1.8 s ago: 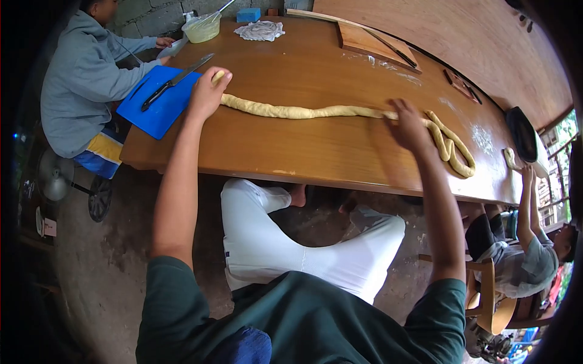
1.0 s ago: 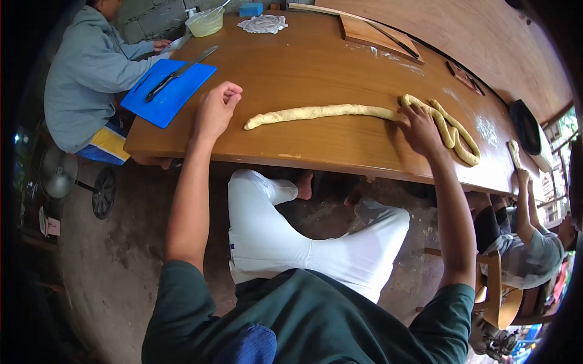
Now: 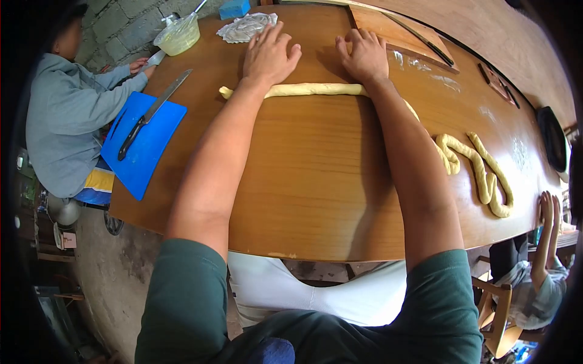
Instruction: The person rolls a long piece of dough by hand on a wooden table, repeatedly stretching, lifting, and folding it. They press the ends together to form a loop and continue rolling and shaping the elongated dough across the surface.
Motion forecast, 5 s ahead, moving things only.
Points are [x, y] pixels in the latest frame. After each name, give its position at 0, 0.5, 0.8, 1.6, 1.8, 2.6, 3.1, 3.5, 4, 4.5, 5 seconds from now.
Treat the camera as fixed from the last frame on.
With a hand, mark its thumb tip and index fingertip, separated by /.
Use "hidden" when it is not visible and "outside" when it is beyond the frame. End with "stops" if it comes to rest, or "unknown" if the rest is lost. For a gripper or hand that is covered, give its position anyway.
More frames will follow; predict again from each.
long yellow dough rope: [342, 89] [325, 142] [414, 221] [399, 118] [407, 122] [402, 184] [376, 136] [371, 105] [374, 107] [354, 185] [321, 229]
left hand: [294, 47]/[288, 36] [300, 136]/[287, 101] [307, 260]/[303, 209] [316, 55]/[304, 35] [323, 75]/[319, 49] [232, 148]/[236, 133] [366, 130]/[347, 99] [362, 72]/[344, 52] [364, 82]/[351, 54] [321, 190]/[321, 176] [203, 160]/[202, 155]
right hand: [337, 40]/[349, 39] [340, 128]/[358, 100] [344, 259]/[362, 209] [323, 50]/[338, 46] [328, 69]/[338, 65] [422, 194]/[436, 182] [385, 130]/[399, 111] [383, 75]/[400, 66] [379, 80]/[394, 72] [390, 202]/[395, 179] [351, 251]/[364, 234]

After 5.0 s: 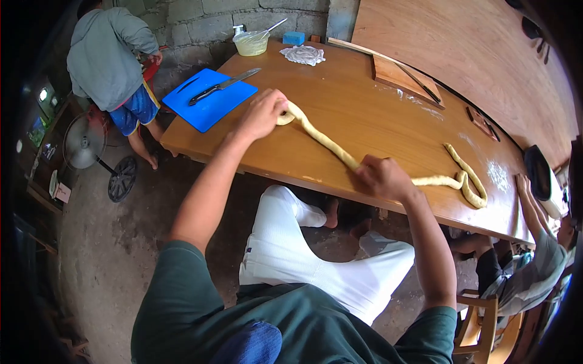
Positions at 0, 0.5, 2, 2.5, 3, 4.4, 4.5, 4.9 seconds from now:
long yellow dough rope: [344, 157] [385, 106] [388, 151] [380, 127] [415, 127] [401, 127] [401, 124] [405, 124]
left hand: [286, 103]/[283, 103] [328, 86]/[322, 86] [338, 113]/[342, 108] [427, 151]/[426, 132] [416, 103]/[411, 90] [402, 115]/[398, 106] [402, 109]/[399, 100] [402, 108]/[398, 95]
right hand: [361, 173]/[369, 170] [447, 130]/[452, 126] [403, 174]/[412, 160] [425, 136]/[429, 130] [435, 112]/[436, 118] [410, 119]/[423, 122] [413, 113]/[425, 116] [422, 110]/[427, 115]

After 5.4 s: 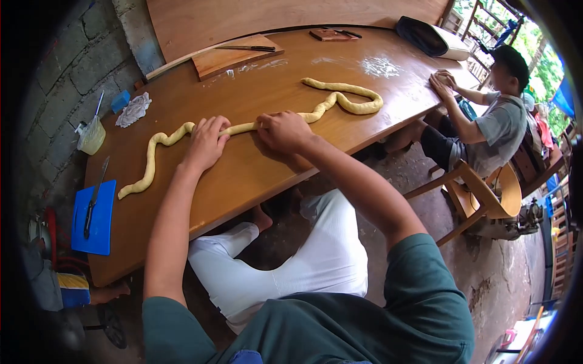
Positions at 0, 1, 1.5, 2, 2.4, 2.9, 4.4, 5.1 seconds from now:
long yellow dough rope: [242, 128] [203, 168] [270, 140] [258, 147] [219, 148] [215, 147] [221, 127] [262, 131]
left hand: [227, 134]/[227, 128] [258, 173]/[258, 143] [260, 148]/[252, 145] [252, 152]/[248, 133] [289, 149]/[280, 137] [272, 146]/[267, 136] [275, 93]/[263, 83] [252, 137]/[252, 129]
right hand: [262, 131]/[269, 118] [266, 165]/[266, 154] [337, 116]/[352, 107] [271, 155]/[275, 137] [337, 114]/[347, 102] [370, 104]/[375, 97] [278, 82]/[286, 79] [334, 123]/[336, 109]

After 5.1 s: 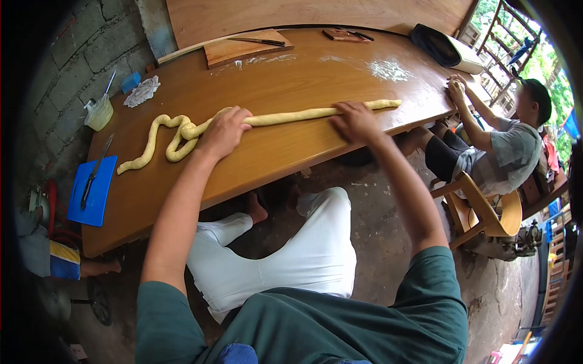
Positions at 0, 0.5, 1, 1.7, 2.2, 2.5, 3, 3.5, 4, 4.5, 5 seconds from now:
long yellow dough rope: [260, 120] [249, 113] [236, 109] [225, 109] [202, 127] [193, 126] [201, 99] [201, 97] [239, 126] [219, 125] [226, 97]
left hand: [249, 125]/[250, 118] [311, 104]/[306, 88] [297, 60]/[289, 51] [306, 115]/[303, 101] [251, 108]/[242, 93] [240, 80]/[231, 74] [237, 65]/[229, 56] [245, 103]/[241, 92] [230, 137]/[233, 122] [277, 79]/[262, 72] [268, 66]/[259, 56]
right hand: [333, 119]/[337, 106] [314, 103]/[326, 90] [298, 57]/[309, 54] [312, 108]/[318, 95] [256, 114]/[275, 93] [260, 76]/[280, 69] [262, 56]/[274, 52] [262, 95]/[273, 84] [313, 126]/[316, 106] [282, 76]/[296, 69] [280, 59]/[287, 56]

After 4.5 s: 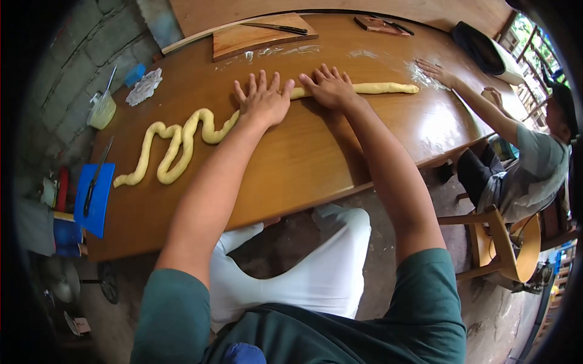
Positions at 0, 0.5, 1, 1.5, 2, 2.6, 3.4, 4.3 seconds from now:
long yellow dough rope: [219, 136] [231, 99] [215, 131] [250, 146] [235, 147] [236, 149] [248, 139] [243, 141]
left hand: [290, 82]/[273, 70] [282, 61]/[272, 48] [281, 122]/[284, 107] [233, 152]/[239, 140] [376, 161]/[380, 133] [368, 69]/[357, 55] [346, 129]/[348, 110] [396, 93]/[378, 75]
right hand: [298, 77]/[318, 66] [298, 52]/[308, 48] [312, 116]/[321, 107] [360, 146]/[366, 124] [383, 139]/[391, 126] [377, 66]/[390, 63] [388, 140]/[393, 126] [388, 90]/[395, 80]

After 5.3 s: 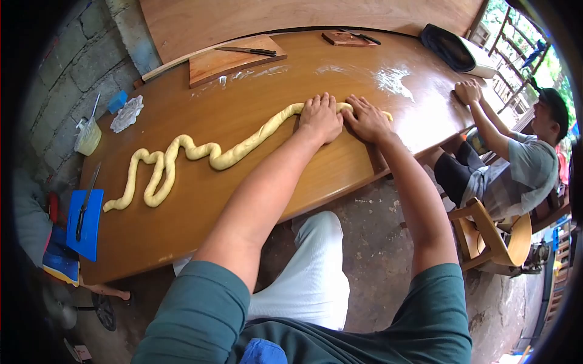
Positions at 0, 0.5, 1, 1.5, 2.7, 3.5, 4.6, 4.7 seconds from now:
long yellow dough rope: [223, 161] [224, 157] [224, 159] [217, 153] [198, 143] [196, 126] stops
left hand: [340, 114]/[330, 96] [294, 149]/[285, 121] [313, 100]/[298, 88] [298, 78]/[287, 69] [252, 115]/[241, 100] [250, 84]/[240, 70] [252, 123]/[245, 106] [252, 109]/[245, 93]
right hand: [346, 111]/[350, 99] [380, 136]/[383, 117] [325, 96]/[340, 86] [318, 73]/[328, 71] [254, 113]/[275, 99] [260, 74]/[270, 71] [251, 116]/[266, 104] [251, 103]/[268, 92]

